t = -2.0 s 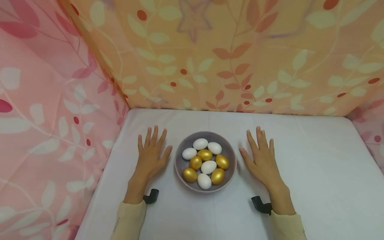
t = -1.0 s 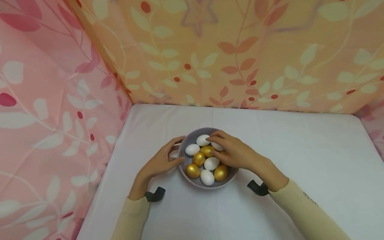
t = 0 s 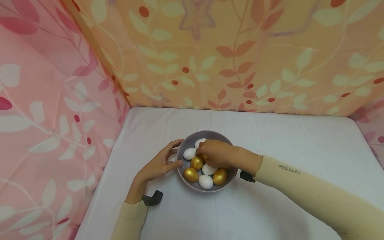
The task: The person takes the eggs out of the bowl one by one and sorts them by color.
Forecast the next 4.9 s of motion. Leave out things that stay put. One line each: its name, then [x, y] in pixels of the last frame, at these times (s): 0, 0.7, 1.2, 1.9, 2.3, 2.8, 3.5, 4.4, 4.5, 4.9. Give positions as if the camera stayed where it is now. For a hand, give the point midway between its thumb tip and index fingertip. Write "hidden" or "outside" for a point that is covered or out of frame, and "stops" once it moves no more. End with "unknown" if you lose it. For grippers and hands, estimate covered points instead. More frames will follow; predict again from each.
golden egg: [204, 157] [205, 158] [208, 153] [225, 146] [234, 143] [246, 141] [243, 144] stops
right hand: [201, 161] [203, 162] [206, 156] [222, 149] [233, 144] [244, 141] stops

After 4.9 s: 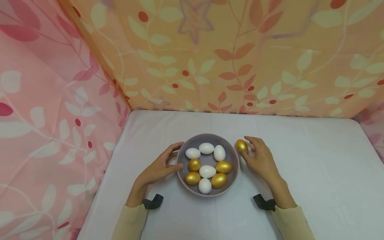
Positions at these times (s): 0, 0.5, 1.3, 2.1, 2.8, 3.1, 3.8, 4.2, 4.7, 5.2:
golden egg: [194, 165] [194, 165] [194, 165] [194, 165] [191, 167] [192, 166] [194, 164] [195, 163] [204, 156] [226, 143]
right hand: [243, 145] [241, 142] [234, 139] [197, 162] [187, 170] [190, 169] [190, 169] [194, 165] [201, 159] [224, 145]

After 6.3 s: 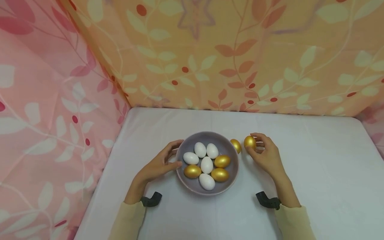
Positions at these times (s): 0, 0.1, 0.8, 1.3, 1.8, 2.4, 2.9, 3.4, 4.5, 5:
right hand: [249, 142] [249, 143] [246, 145] [246, 143] [242, 142] [222, 151] [213, 161] [216, 164] [219, 166] [217, 161]

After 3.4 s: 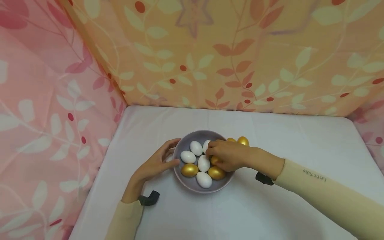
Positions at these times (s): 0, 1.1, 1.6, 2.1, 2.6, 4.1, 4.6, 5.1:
golden egg: [216, 160] [217, 161] [216, 157] [227, 147] [242, 139] [257, 142] stops
right hand: [213, 163] [216, 164] [214, 160] [227, 149] [242, 140] [256, 140] stops

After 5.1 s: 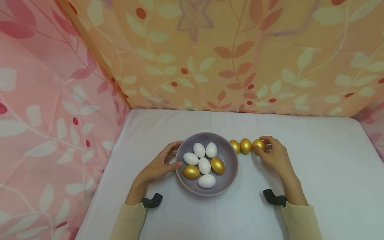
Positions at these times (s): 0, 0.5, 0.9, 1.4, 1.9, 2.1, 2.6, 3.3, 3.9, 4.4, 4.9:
right hand: [258, 143] [259, 141] [261, 139] [243, 137] [212, 152] [208, 156] [208, 160] [215, 170] [215, 171] [214, 172] [214, 166]

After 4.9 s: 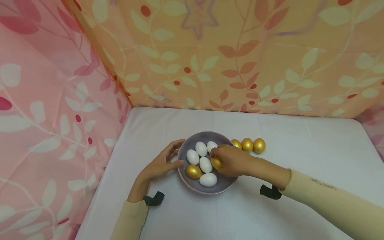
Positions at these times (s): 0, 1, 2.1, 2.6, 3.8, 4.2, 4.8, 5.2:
golden egg: [217, 162] [230, 151] [249, 147] [255, 145] [271, 142] [274, 144] [272, 147] [272, 147]
right hand: [215, 165] [227, 154] [248, 147] [254, 144] [271, 141] [274, 144] [271, 147] [271, 147]

